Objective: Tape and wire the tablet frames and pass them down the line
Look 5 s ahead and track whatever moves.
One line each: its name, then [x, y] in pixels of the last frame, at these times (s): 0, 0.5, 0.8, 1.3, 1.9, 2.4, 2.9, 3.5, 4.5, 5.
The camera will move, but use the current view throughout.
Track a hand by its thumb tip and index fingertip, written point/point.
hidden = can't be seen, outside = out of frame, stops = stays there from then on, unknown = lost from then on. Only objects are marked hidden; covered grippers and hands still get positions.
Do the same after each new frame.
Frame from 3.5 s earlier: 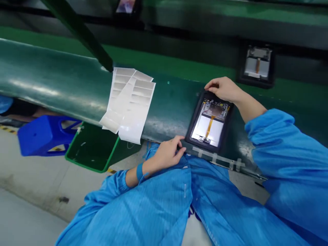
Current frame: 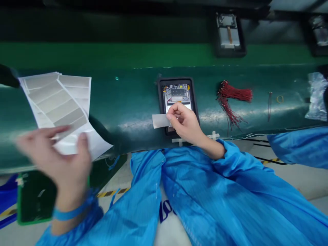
backing sheet of grey tape strips: [64, 116] [97, 121] stops
grey tape strip: [161, 120] [191, 109] [179, 128] [179, 129] [178, 129] [179, 128] stops
grey tape strip: hidden [147, 122] [161, 129] [169, 129] [173, 127] [171, 122] hidden hidden [140, 79] [165, 85]
left hand: [107, 135]/[95, 131] [153, 129]/[152, 128] [163, 139]/[163, 130] [170, 141]/[171, 129] [172, 141]/[173, 129] [173, 139]/[173, 123] [170, 139]/[176, 128] [168, 140]/[174, 131] [162, 111]/[145, 84] unknown
right hand: [167, 115]/[170, 117] [194, 109]/[197, 112] [184, 128]/[185, 129] [184, 129]/[184, 130] [184, 129]/[184, 130] [185, 128]/[182, 127] [188, 137]/[184, 129] [188, 138]/[185, 131] [225, 102]/[222, 103] [214, 99]/[211, 101]

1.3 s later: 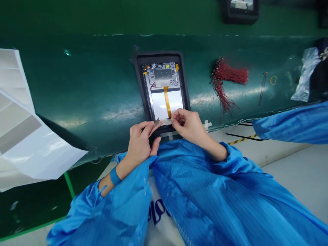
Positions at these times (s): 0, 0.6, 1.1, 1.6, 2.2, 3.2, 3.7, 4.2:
grey tape strip: [156, 123] [160, 120] [157, 115] hidden hidden [100, 54] [142, 65] [174, 73]
thin red and black wire: hidden hidden hidden hidden hidden hidden [215, 95] [209, 88]
left hand: [158, 137]/[159, 123] [161, 136]/[161, 123] [161, 135]/[160, 117] [157, 135]/[164, 123] [155, 136]/[161, 126] [144, 102]/[111, 62] unknown
right hand: [173, 122]/[173, 123] [173, 122]/[173, 123] [175, 121]/[171, 120] [178, 131]/[174, 121] [178, 131]/[175, 124] [219, 86]/[215, 88] [207, 83]/[204, 85] [182, 103]/[176, 102]

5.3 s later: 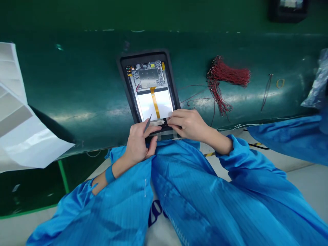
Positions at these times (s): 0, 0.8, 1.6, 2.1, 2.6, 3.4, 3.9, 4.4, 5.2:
open tablet frame in black tray: [151, 92] [151, 92] [151, 92] [151, 92] [151, 92] [151, 92] outside outside outside
grey tape strip: [157, 123] [157, 123] [157, 123] [157, 123] [157, 123] [153, 124] [145, 80] outside outside
grey tape strip: [148, 123] [168, 123] [143, 103] [121, 29] outside outside hidden outside [142, 124]
left hand: [155, 136]/[158, 128] [157, 134]/[166, 121] [142, 113]/[142, 91] [129, 72]/[113, 39] [104, 61]/[47, 9] [60, 65]/outside [57, 104]/outside [76, 131]/[6, 101] [144, 137]/[144, 128]
right hand: [169, 123]/[170, 127] [171, 122]/[171, 123] [170, 123]/[169, 125] [170, 124]/[169, 126] [171, 126]/[169, 124] [163, 130]/[162, 131] [132, 33]/[127, 38] [213, 53]/[210, 56] [151, 124]/[153, 127]

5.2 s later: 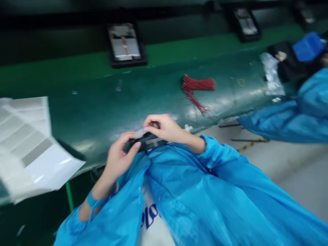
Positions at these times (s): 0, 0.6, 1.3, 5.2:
backing sheet of grey tape strips: [31, 147] [31, 147] [23, 150] hidden
grey tape strip: [140, 133] [132, 129] [140, 121] hidden
left hand: [143, 143]/[143, 136] [130, 151]/[127, 138] [74, 167]/[35, 168] unknown
right hand: [147, 130]/[149, 132] [136, 127]/[140, 127] [142, 122]/[147, 117] unknown

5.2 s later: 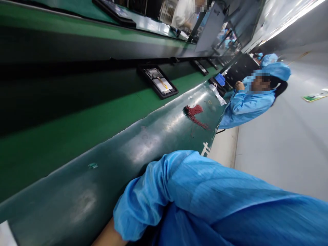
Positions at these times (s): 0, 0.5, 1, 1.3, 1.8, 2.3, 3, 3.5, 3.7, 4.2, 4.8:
open tablet frame in black tray: hidden hidden [207, 195] [184, 152] [172, 151] [176, 151] [169, 145] [164, 147] [168, 147] [165, 146] [165, 146]
grey tape strip: hidden hidden [181, 116] [190, 126] [198, 138] [199, 133] [196, 140] [197, 135] [196, 144] [184, 164] [184, 163]

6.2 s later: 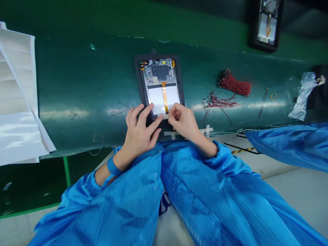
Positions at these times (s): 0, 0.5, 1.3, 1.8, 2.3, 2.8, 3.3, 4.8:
thin red and black wire: hidden hidden hidden hidden hidden [222, 110] [218, 102] [214, 94]
left hand: [159, 129]/[163, 117] [159, 129]/[164, 117] [159, 130]/[162, 117] [156, 130]/[161, 116] [152, 132]/[158, 117] [169, 130]/[172, 119] [169, 127]/[173, 121] [198, 118]/[193, 115]
right hand: [169, 117]/[172, 118] [168, 117]/[172, 117] [172, 114]/[172, 114] [178, 122]/[168, 117] [211, 109]/[204, 106] [202, 119]/[199, 120] [222, 94]/[219, 95] [218, 89]/[208, 91]

